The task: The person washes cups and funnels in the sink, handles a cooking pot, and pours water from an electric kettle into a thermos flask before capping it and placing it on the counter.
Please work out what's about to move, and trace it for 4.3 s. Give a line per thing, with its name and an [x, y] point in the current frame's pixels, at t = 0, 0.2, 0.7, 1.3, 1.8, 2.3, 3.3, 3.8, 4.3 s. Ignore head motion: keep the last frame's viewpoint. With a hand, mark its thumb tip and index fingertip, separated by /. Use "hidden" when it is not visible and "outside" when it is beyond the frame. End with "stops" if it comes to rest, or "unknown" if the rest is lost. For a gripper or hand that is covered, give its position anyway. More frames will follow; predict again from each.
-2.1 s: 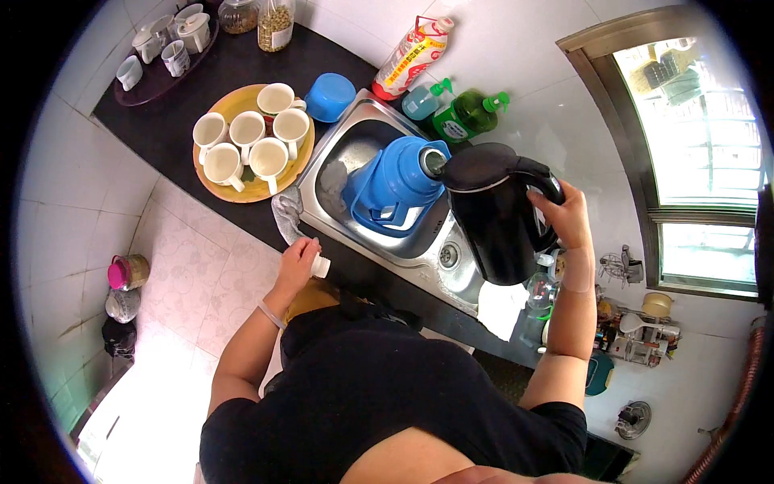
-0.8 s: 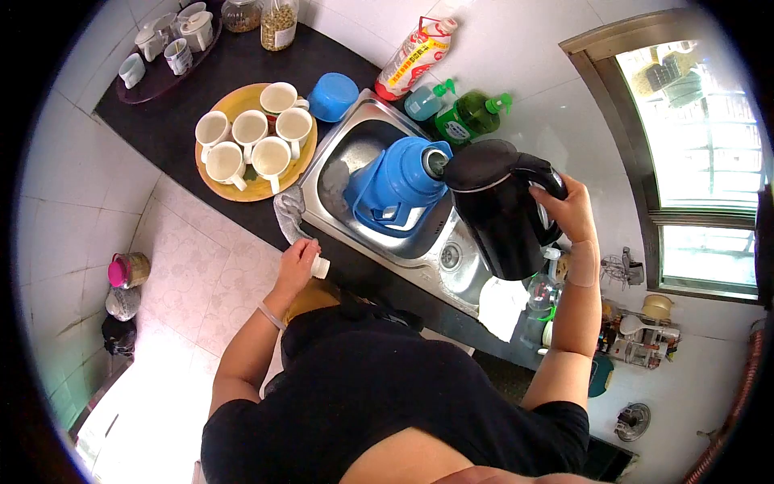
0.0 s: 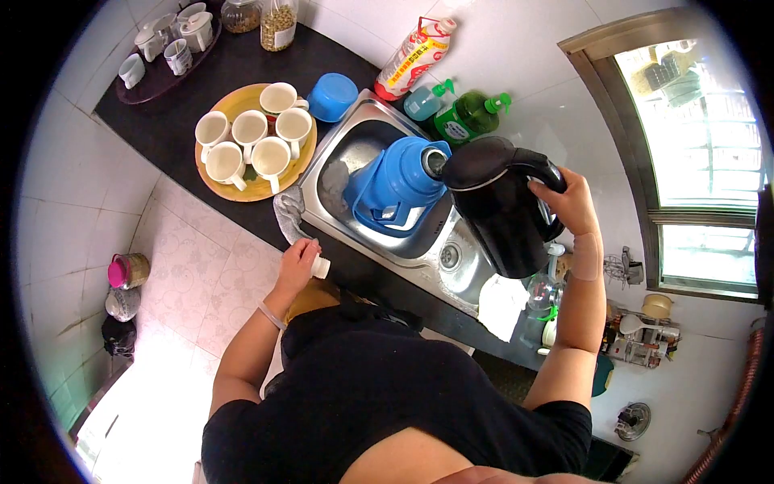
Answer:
black electric kettle: [502, 207] [501, 207] [501, 207] [503, 206] [503, 204] [503, 201] [502, 194] [502, 191] [503, 187]
white thermos stopper: [319, 266] [317, 266] [287, 232] [298, 245] [297, 246] [297, 246] [300, 252] stops
left hand: [315, 243]/[318, 250] [313, 243]/[315, 248] [279, 219]/[285, 220] [289, 226]/[296, 231] [284, 224]/[295, 231] [283, 225]/[294, 232] [287, 231]/[299, 240] [291, 234]/[302, 241] [294, 233]/[303, 239]
right hand: [534, 186]/[540, 180] [534, 183]/[539, 177] [533, 183]/[540, 179] [533, 177]/[540, 174] [531, 170]/[539, 170] [528, 166]/[535, 164] [523, 154]/[530, 151] [522, 151]/[530, 148] [519, 147]/[525, 141]

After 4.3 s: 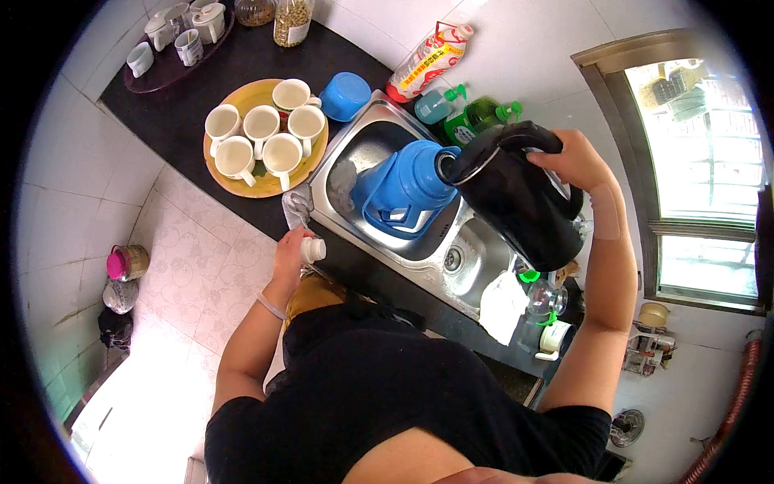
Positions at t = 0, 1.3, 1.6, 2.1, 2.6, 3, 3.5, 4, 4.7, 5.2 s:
black electric kettle: [516, 195] [517, 177] [506, 167] [504, 169] [509, 215] [508, 263] [516, 301] [519, 307] [530, 343] [531, 347]
blue thermos flask: [404, 188] [404, 188] [404, 188] [404, 188] [404, 188] [404, 188] [404, 188] [404, 188] [421, 191] [440, 198]
white thermos stopper: [313, 249] [312, 249] [309, 248] [312, 246] [329, 194] [410, 154] [405, 159] stops
left hand: [304, 232]/[313, 237] [303, 233]/[312, 236] [308, 238]/[310, 234] [307, 226]/[309, 227] [347, 177]/[346, 177] [472, 180]/[477, 154] [471, 187]/[480, 164] [415, 220]/[397, 201] [424, 206]/[415, 201] [445, 209]/[437, 205]
right hand: [534, 157]/[538, 151] [509, 130]/[520, 126] [486, 120]/[497, 107] [484, 120]/[490, 101] [541, 194]/[549, 189] [535, 288]/[538, 291] [534, 328]/[537, 331] [533, 333]/[537, 337] [536, 367]/[538, 371] [537, 370]/[540, 372]

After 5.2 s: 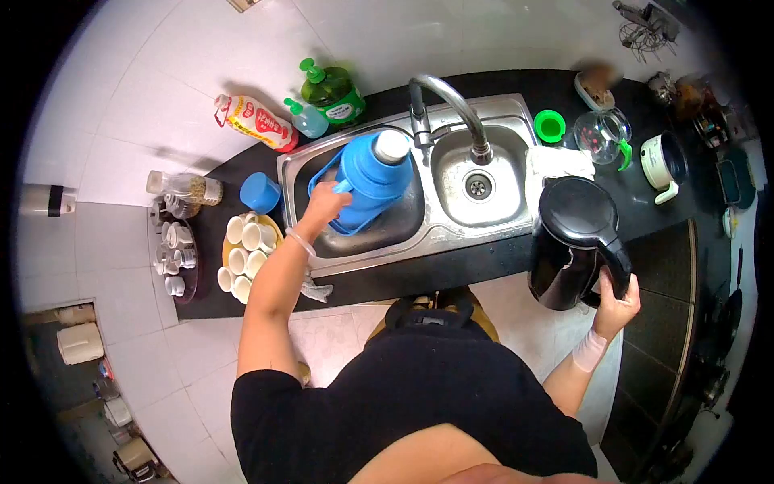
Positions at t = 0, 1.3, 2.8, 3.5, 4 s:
black electric kettle: [573, 242] [532, 212] [526, 211] stops
blue thermos flask: [366, 179] [337, 187] [338, 185] [275, 197] [195, 176]
blue thermos cap: [260, 192] [260, 192] [260, 192] [272, 158] [174, 155]
left hand: [349, 198]/[345, 200] [283, 239]/[271, 236] [331, 221]/[329, 217] [273, 225]/[278, 224] [198, 190]/[201, 190]
right hand: [605, 270]/[612, 268] [582, 228]/[589, 222] [573, 229]/[582, 222] [572, 231]/[580, 224] [572, 235]/[579, 228]

